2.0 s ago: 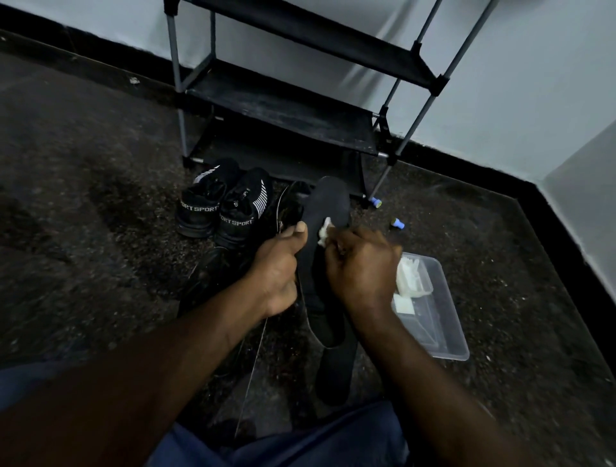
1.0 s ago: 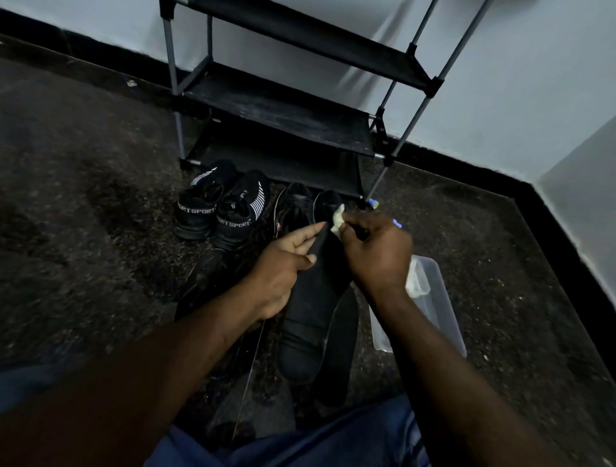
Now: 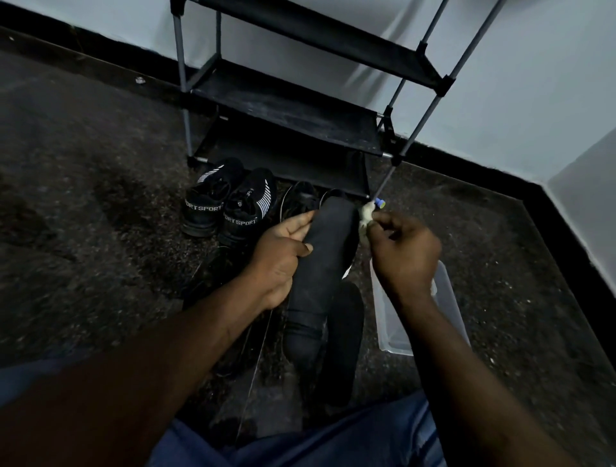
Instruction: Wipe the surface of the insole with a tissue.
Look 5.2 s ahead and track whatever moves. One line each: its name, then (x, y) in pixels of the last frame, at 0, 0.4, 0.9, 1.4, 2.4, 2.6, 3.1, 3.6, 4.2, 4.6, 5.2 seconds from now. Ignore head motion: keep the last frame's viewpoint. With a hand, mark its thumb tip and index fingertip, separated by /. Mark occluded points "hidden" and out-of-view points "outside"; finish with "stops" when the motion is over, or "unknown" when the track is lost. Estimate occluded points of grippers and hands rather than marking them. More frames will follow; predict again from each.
smooth black insole: (321, 274) (322, 275) (329, 248) (317, 258) (327, 214) (327, 216) (326, 219) (327, 223) (332, 216) (329, 217) (322, 222)
crumpled white tissue: (366, 220) (359, 232) (366, 220) (340, 226) (317, 239) (298, 246) (322, 241) (342, 239) (326, 235) (332, 231) (310, 249)
left hand: (306, 253)/(314, 217) (315, 247)/(325, 224) (323, 236)/(338, 230) (316, 233)/(334, 234) (306, 215)/(331, 221) (305, 215)/(330, 223) (307, 219)/(328, 222) (305, 215)/(329, 218) (313, 216)/(331, 223) (314, 223)/(323, 218) (310, 227)/(320, 216)
right hand: (373, 223)/(368, 213) (361, 241)/(354, 234) (376, 227)/(373, 216) (346, 234)/(341, 223) (325, 251)/(322, 246) (304, 258)/(300, 251) (326, 250)/(325, 247) (340, 248)/(341, 249) (332, 246)/(333, 238) (333, 240)/(336, 237) (314, 250)/(312, 248)

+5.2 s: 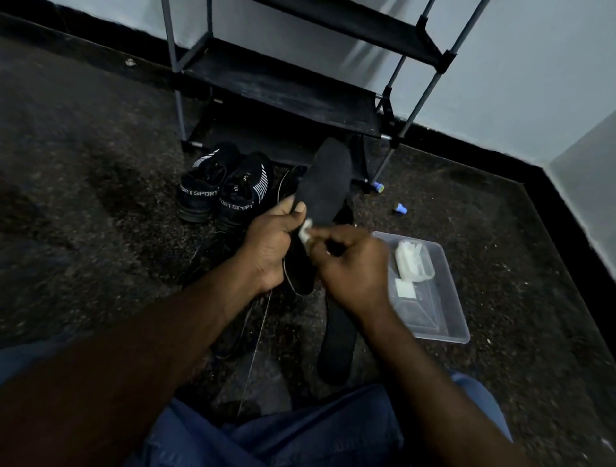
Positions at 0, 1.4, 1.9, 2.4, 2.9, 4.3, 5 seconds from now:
smooth black insole: (319, 204) (300, 193) (296, 202) (279, 195) (285, 197) (297, 209) (304, 240)
crumpled white tissue: (306, 231) (322, 245) (338, 233) (326, 224) (340, 207) (317, 236) (332, 256)
left hand: (306, 209)/(317, 198) (285, 191)/(294, 177) (312, 208)/(333, 205) (305, 199)/(332, 206) (312, 204)/(340, 209) (313, 205)/(341, 215) (310, 226)/(327, 238)
right hand: (310, 232)/(308, 229) (327, 248)/(329, 233) (339, 243)/(344, 231) (328, 230)/(329, 224) (343, 216)/(341, 217) (319, 248)/(322, 244) (338, 256)/(337, 254)

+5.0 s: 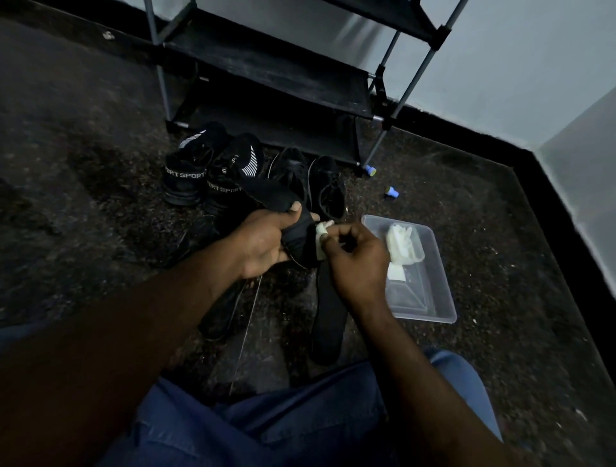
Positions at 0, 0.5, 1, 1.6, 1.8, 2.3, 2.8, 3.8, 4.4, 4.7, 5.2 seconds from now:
smooth black insole: (291, 217) (301, 283) (307, 303) (304, 305) (296, 301) stops
scuffed dark insole with pale edge: (222, 310) (222, 310) (222, 310) (222, 310) (222, 310) (235, 277) (243, 281) (287, 272) (284, 250) (278, 230) (251, 202)
crumpled white tissue: (322, 238) (321, 296) (322, 297) (309, 303) (300, 300) (285, 295) (279, 287) (294, 256) (299, 205) (288, 166) (285, 115)
left hand: (300, 208)/(317, 219) (303, 297)/(294, 297) (290, 305)/(279, 298) (278, 306)/(280, 267) (260, 269)/(260, 257) (240, 269)/(215, 238) (255, 274)/(234, 258) (270, 188)/(301, 216) (274, 167)/(312, 189) (261, 129)/(317, 154) (254, 102)/(314, 127)
right hand: (328, 237)/(327, 236) (322, 299)/(324, 294) (323, 299)/(325, 297) (308, 302)/(310, 301) (301, 300)/(302, 297) (288, 296)/(287, 292) (281, 290)/(284, 284) (296, 260)/(297, 255) (308, 209)/(309, 210) (295, 177)/(293, 166) (288, 129)/(291, 126)

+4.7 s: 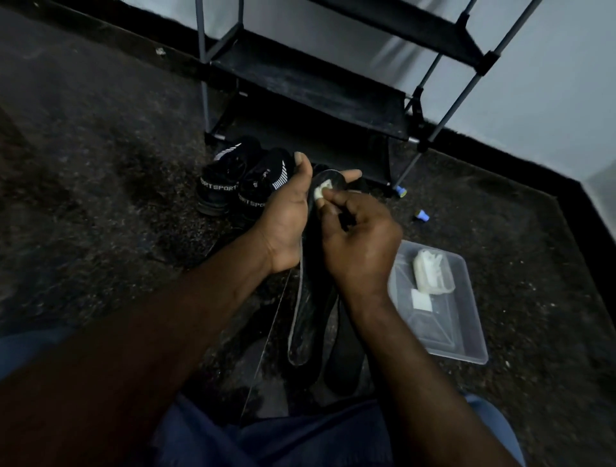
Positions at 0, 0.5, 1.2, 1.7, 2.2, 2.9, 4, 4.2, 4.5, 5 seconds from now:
scuffed dark insole with pale edge: (315, 270) (302, 248) (311, 239) (319, 244) (313, 245) (311, 237) (315, 261) (312, 261) (323, 263) (328, 267)
crumpled white tissue: (322, 191) (325, 142) (321, 148) (344, 141) (313, 165) (332, 150) (307, 176) (302, 201) (317, 172) (333, 175)
left hand: (298, 153)/(352, 179) (295, 127)/(352, 153) (288, 115)/(349, 144) (300, 119)/(353, 152) (288, 123)/(346, 152) (278, 123)/(338, 144) (280, 138)/(337, 167) (271, 135)/(335, 158) (293, 145)/(344, 178) (318, 154)/(351, 188)
right hand: (328, 203)/(328, 191) (326, 155)/(329, 153) (326, 161)/(328, 155) (347, 155)/(347, 153) (318, 182)/(319, 184) (337, 163)/(340, 162) (309, 189)/(302, 193) (303, 212)/(299, 219) (319, 180)/(315, 188) (338, 185)/(337, 191)

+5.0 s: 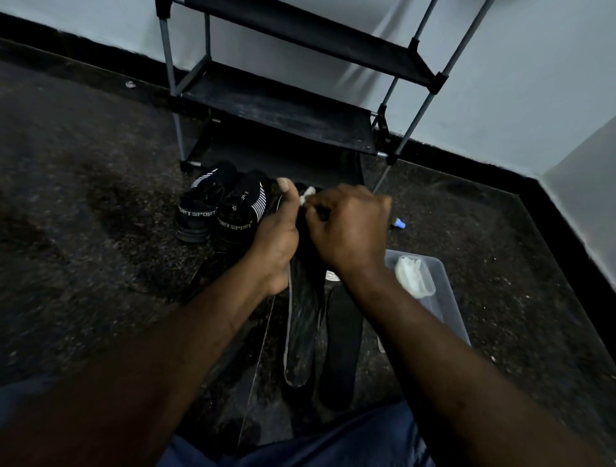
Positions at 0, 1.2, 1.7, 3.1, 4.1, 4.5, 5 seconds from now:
scuffed dark insole with pale edge: (305, 287) (308, 285) (308, 275) (318, 279) (306, 281) (307, 283) (320, 276)
crumpled white tissue: (307, 195) (315, 201) (311, 209) (309, 191) (285, 215) (287, 215) (317, 201)
left hand: (290, 178)/(326, 206) (289, 181)/(314, 202) (281, 180)/(312, 197) stops
right hand: (312, 204)/(313, 210) (323, 214)/(325, 215) (320, 219)/(323, 220) (313, 205)/(317, 205) (294, 227)/(298, 228) (294, 226)/(300, 225) (323, 209)/(323, 209)

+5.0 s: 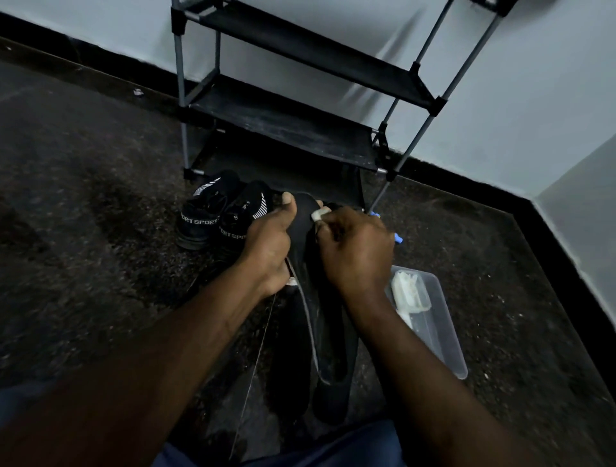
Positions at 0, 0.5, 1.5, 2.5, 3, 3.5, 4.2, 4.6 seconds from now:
scuffed dark insole with pale edge: (320, 289) (305, 274) (291, 280) (293, 282) (297, 283) (294, 281) (296, 287) (289, 273)
crumpled white tissue: (320, 215) (319, 244) (293, 210) (312, 202) (331, 204) (329, 218) (312, 206) (296, 237)
left hand: (289, 194)/(313, 207) (274, 182)/(311, 191) (275, 183)/(321, 200) (293, 187)/(323, 213) (300, 189)/(328, 220) (284, 186)/(321, 214) (291, 187)/(323, 219) (274, 172)/(311, 208)
right hand: (325, 223)/(325, 223) (320, 242)/(320, 241) (296, 225)/(295, 216) (320, 216)/(316, 205) (340, 215)/(339, 207) (335, 228)/(338, 225) (319, 218)/(323, 214) (307, 252)/(305, 242)

